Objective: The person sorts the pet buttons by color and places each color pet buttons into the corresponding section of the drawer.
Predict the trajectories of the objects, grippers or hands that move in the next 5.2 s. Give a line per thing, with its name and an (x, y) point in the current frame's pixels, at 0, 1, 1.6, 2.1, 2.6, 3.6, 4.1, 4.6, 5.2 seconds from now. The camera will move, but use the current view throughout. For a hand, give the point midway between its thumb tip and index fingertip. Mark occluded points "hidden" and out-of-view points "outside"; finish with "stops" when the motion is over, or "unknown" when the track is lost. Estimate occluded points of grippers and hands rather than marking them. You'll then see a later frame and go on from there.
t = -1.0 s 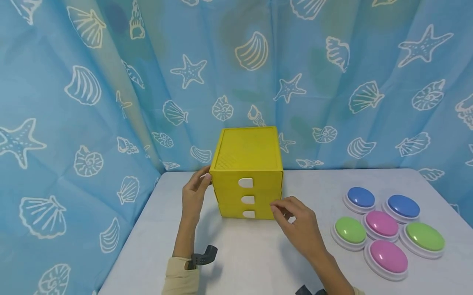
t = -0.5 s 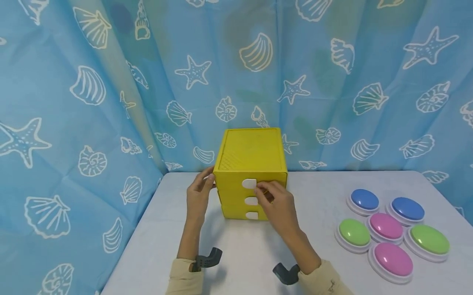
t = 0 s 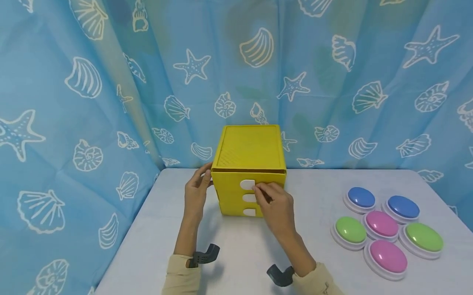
yellow drawer with white handle: (248, 182) (247, 189) (247, 192) (247, 197) (247, 201) (246, 205) stops
right hand: (256, 187) (256, 198) (257, 203) (257, 210) (257, 217) (261, 227) (305, 233) (374, 241) (389, 258)

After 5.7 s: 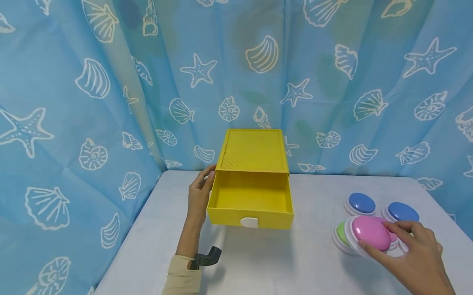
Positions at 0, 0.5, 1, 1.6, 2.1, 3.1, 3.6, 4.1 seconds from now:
pink pet button: (370, 234) (326, 206) (281, 189) (246, 185) (236, 187) (232, 200) stops
right hand: (372, 230) (328, 203) (285, 188) (249, 186) (239, 188) (235, 184) (257, 183) (299, 180)

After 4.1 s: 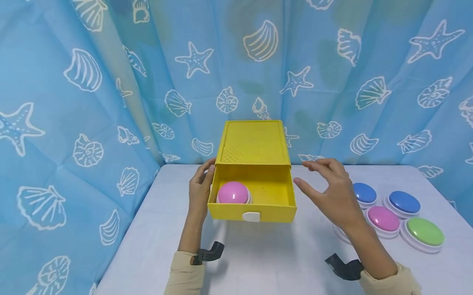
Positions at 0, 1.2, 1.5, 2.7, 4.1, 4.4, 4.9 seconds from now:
pink pet button: (383, 220) (380, 217) (381, 218) (381, 207) (314, 175) (295, 176) (277, 179)
right hand: (300, 173) (372, 207) (377, 210) (380, 204) (314, 175) (295, 175) (278, 178)

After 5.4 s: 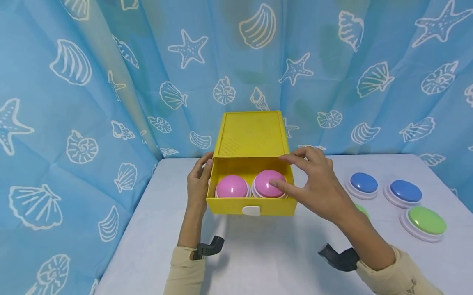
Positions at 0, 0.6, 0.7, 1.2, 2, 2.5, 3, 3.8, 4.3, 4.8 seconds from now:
yellow drawer with white handle: (251, 200) (251, 200) (251, 200) (252, 199) (252, 195) (252, 192) (252, 190) (251, 183) (251, 182) (251, 180)
right hand: (279, 173) (278, 213) (272, 216) (261, 214) (262, 209) (262, 205) (261, 201) (261, 193) (261, 192) (261, 189)

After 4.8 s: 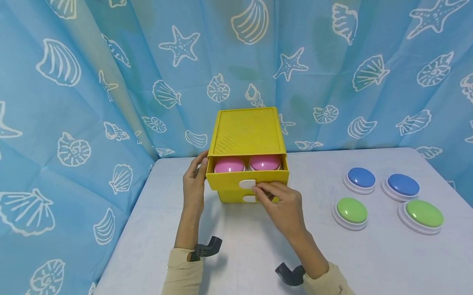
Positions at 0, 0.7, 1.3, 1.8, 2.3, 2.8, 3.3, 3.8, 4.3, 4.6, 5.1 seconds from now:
yellow drawer with white handle: (247, 178) (247, 173) (247, 171) (247, 168) (247, 164) stops
right hand: (257, 188) (257, 182) (257, 179) (256, 175) (256, 170) (256, 182) (257, 188) (257, 192) (257, 198) (258, 201) (258, 206)

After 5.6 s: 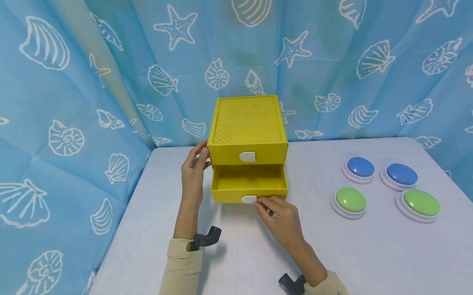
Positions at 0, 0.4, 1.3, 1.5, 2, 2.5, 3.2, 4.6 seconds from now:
yellow drawer with white handle: (249, 188) (250, 191) (250, 196) stops
green pet button: (350, 201) (350, 201) (350, 201) (350, 201) (350, 201) (350, 201) (350, 200) (319, 187)
right hand: (258, 203) (259, 207) (261, 217) (261, 219) (262, 221) (318, 199) (352, 201) (321, 189)

